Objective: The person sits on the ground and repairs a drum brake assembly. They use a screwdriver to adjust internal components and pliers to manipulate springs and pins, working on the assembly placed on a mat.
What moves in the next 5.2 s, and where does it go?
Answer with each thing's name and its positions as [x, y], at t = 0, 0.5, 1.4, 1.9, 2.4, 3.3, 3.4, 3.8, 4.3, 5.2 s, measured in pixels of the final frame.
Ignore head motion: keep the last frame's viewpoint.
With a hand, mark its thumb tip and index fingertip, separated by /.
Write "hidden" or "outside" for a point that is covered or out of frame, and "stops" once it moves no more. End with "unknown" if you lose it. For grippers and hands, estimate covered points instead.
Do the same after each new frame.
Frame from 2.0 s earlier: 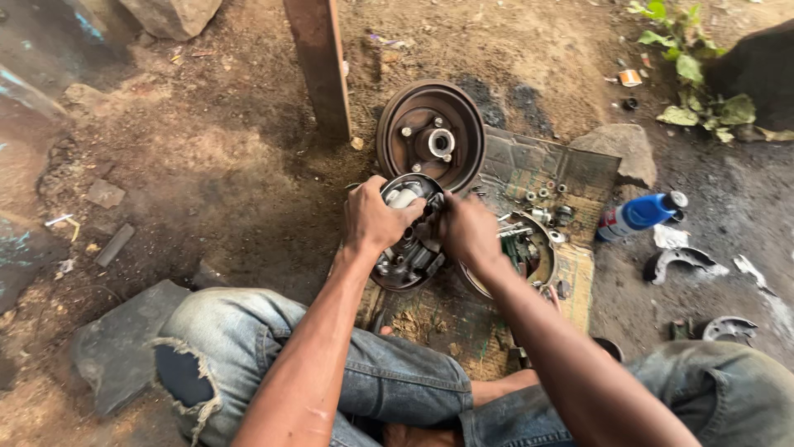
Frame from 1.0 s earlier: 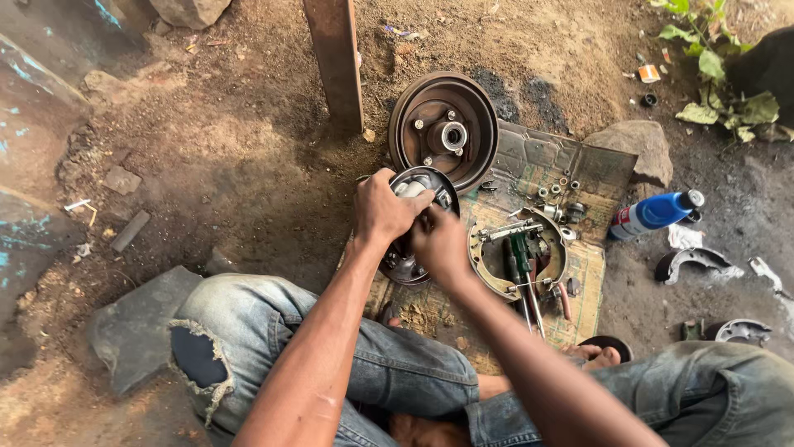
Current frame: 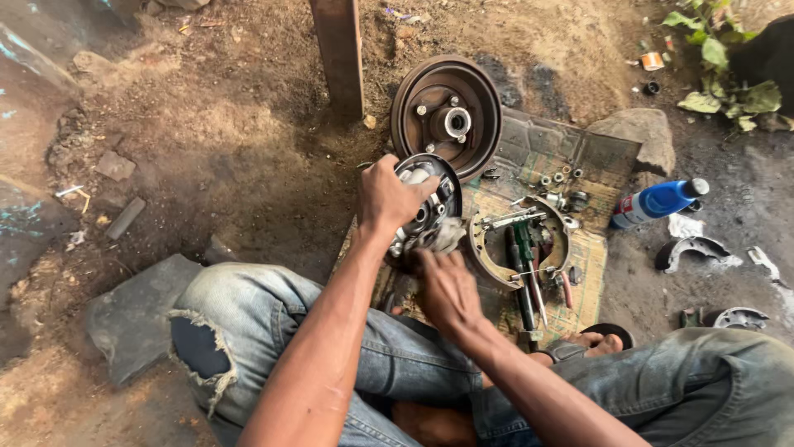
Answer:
round metal brake backing plate: [421, 211] [423, 209] [430, 213] [425, 195] [418, 192] [422, 172] [416, 169] [419, 173] [422, 184] [439, 191]
dirty brown rag: [434, 240] [401, 275] [459, 242] [458, 213] [455, 215] [477, 243] [466, 227] [471, 253] [471, 259] [424, 280]
left hand: [436, 180]/[409, 173] [435, 181]/[402, 170] [437, 203]/[407, 163] [416, 192]/[399, 160] [413, 186]/[386, 159] [407, 176]/[370, 151] [406, 176]/[367, 148] [405, 184]/[374, 145] [402, 191]/[386, 158] [430, 196]/[404, 167]
right hand: [428, 273]/[421, 250] [415, 275]/[399, 258] [489, 218]/[477, 217] [473, 188]/[471, 165] [457, 223]/[454, 222] [478, 209]/[469, 197] [463, 226]/[451, 214] [479, 231]/[466, 209] [492, 236]/[481, 227] [428, 260]/[414, 235]

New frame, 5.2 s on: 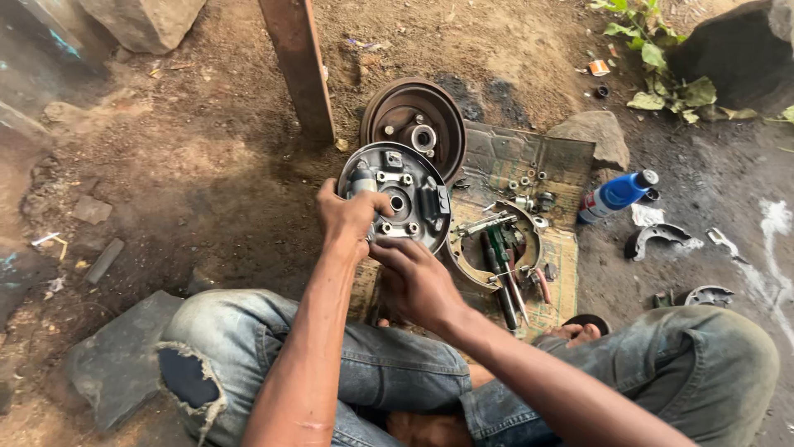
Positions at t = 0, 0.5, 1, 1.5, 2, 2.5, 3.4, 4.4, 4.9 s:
round metal brake backing plate: [396, 202] [391, 208] [390, 212] [385, 239] [441, 271] [430, 269] stops
dirty brown rag: [392, 288] [396, 261] [480, 334] stops
brake shoe pair joined by springs: [494, 246] [494, 246] [494, 246] [490, 242] [592, 177] [469, 240] [438, 250] [427, 250] [428, 255]
left hand: [387, 208]/[361, 183] [383, 209]/[348, 182] [388, 213]/[368, 186] [388, 235]/[375, 193] [432, 260]/[443, 223] [424, 221]/[426, 209] [408, 234]/[389, 236] [379, 248]/[369, 247] [366, 255]/[362, 256]
right hand: [391, 268]/[375, 246] [405, 257]/[386, 243] [491, 310]/[493, 289] [519, 205]/[527, 218] [624, 167]/[602, 182] [512, 211]/[511, 223] [464, 214]/[465, 215] [450, 224]/[457, 227] [447, 228]/[453, 226]

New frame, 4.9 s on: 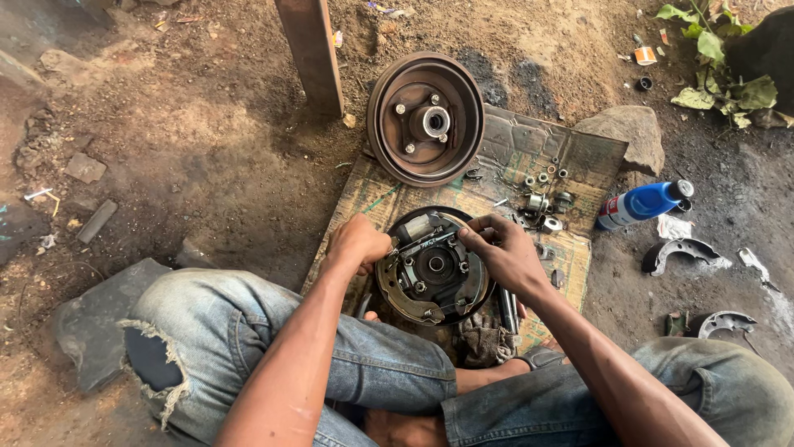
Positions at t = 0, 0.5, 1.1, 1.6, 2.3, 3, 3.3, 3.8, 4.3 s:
left hand: [372, 248]/[369, 248] [389, 251]/[388, 236] [399, 246]/[389, 231] [397, 229]/[390, 232] [410, 233]/[409, 211] [445, 239]/[455, 208] [448, 231]/[447, 213] [460, 224]/[450, 208] [462, 225]/[450, 208]
right hand: [461, 233]/[468, 228] [457, 228]/[471, 232] [463, 221]/[472, 237] [464, 221]/[471, 234] [463, 225]/[479, 241] [469, 220]/[479, 241] [476, 218]/[481, 237] [477, 214]/[483, 235] [478, 216]/[488, 220]

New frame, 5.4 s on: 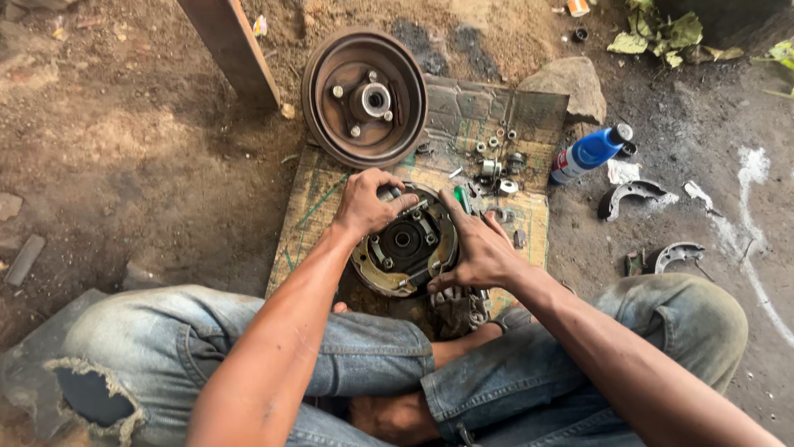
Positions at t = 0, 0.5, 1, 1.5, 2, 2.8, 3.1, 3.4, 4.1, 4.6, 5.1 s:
round metal brake backing plate: [402, 240] [402, 240] [402, 240] [402, 240] [402, 240] [404, 238] [407, 247] [398, 247] [385, 229] [389, 229] [392, 225]
brake shoe pair joined by springs: [404, 245] [403, 243] [404, 239] [403, 238] [403, 238] [408, 242] [411, 251] [405, 253] [391, 233] [393, 233] [399, 229]
green-handled screwdriver: [462, 200] [462, 200] [462, 200] [462, 200] [462, 200] [462, 200] [478, 231] [515, 200] [507, 241] [493, 253] [494, 258]
left hand: [416, 203]/[399, 189] [413, 213]/[398, 189] [414, 209]/[397, 189] [414, 206]/[396, 188] [416, 205]/[395, 185] [411, 214]/[391, 185] [395, 230]/[383, 182] [429, 234]/[429, 218] [382, 193]/[404, 170] [386, 196]/[413, 166] [396, 192]/[405, 175]
right hand: [436, 289]/[449, 188] [438, 281]/[450, 186] [430, 283]/[449, 179] [437, 278]/[445, 186] [434, 199]/[451, 163] [471, 236]/[485, 226] [481, 222]/[487, 214] [518, 189]/[515, 173] [488, 245]/[487, 240] [477, 242]/[468, 256] [473, 227]/[474, 255]

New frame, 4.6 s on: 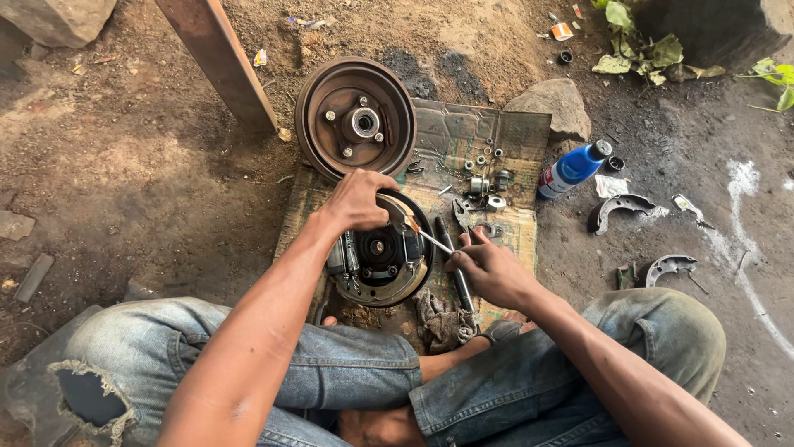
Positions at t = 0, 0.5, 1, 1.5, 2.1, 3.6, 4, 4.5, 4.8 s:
round metal brake backing plate: [378, 247] [382, 242] [382, 244] [383, 253] [384, 252] [382, 264] [380, 258] stops
brake shoe pair joined by springs: [380, 250] [385, 245] [385, 246] [386, 255] [385, 254] [384, 267] [383, 260] stops
green-handled screwdriver: [471, 264] [475, 270] [472, 268] [473, 270] [477, 266] [492, 283] [492, 291] [467, 299] [488, 269]
left hand: [371, 214]/[397, 186] [381, 210]/[390, 194] [388, 208]/[406, 194] [398, 221]/[419, 210] [393, 212]/[413, 206] [401, 225]/[408, 228] [399, 227]/[417, 217] [398, 223]/[418, 211] [393, 216]/[419, 209]
right hand: [458, 255]/[451, 269] [455, 242]/[458, 268] [445, 243]/[448, 270] [440, 256]/[446, 264] [449, 256]/[457, 272] [472, 281]/[484, 293] [461, 270]/[463, 294] [446, 270]/[445, 289] [448, 254]/[461, 267]

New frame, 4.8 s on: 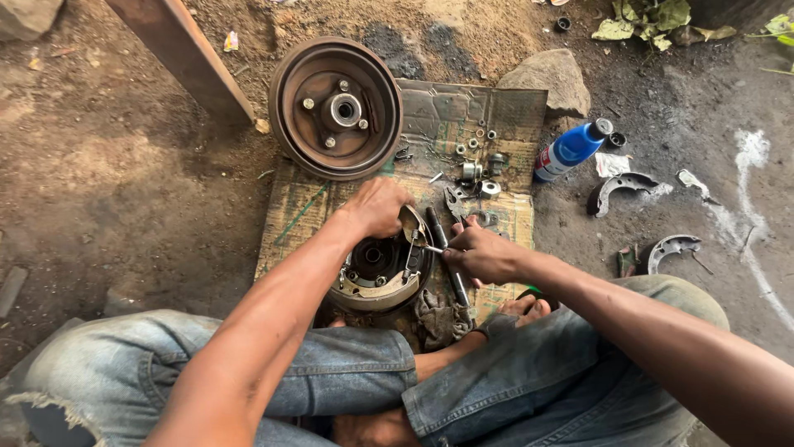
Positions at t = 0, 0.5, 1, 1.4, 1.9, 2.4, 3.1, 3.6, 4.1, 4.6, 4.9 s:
green-handled screwdriver: [488, 269] [473, 234] [468, 225] [465, 229] [461, 230] [457, 224] [484, 219] [480, 230] [494, 240] [491, 233] [488, 237]
left hand: [387, 211]/[414, 203] [387, 212]/[396, 204] [383, 216]/[392, 206] [375, 214]/[387, 211] [421, 182]/[392, 203] [402, 203]/[389, 212] [405, 200]/[394, 201] [399, 201]/[394, 207] [407, 200]/[395, 205] [413, 208]/[401, 207] [411, 201]/[399, 206]
right hand: [445, 250]/[460, 263] [442, 240]/[469, 248] [438, 240]/[460, 238] [429, 232]/[443, 233] [425, 222]/[440, 230] [431, 224]/[450, 233] [451, 197]/[470, 225] [448, 217]/[455, 223] [443, 228]/[454, 237] [459, 236]/[470, 249] [460, 241]/[471, 253]

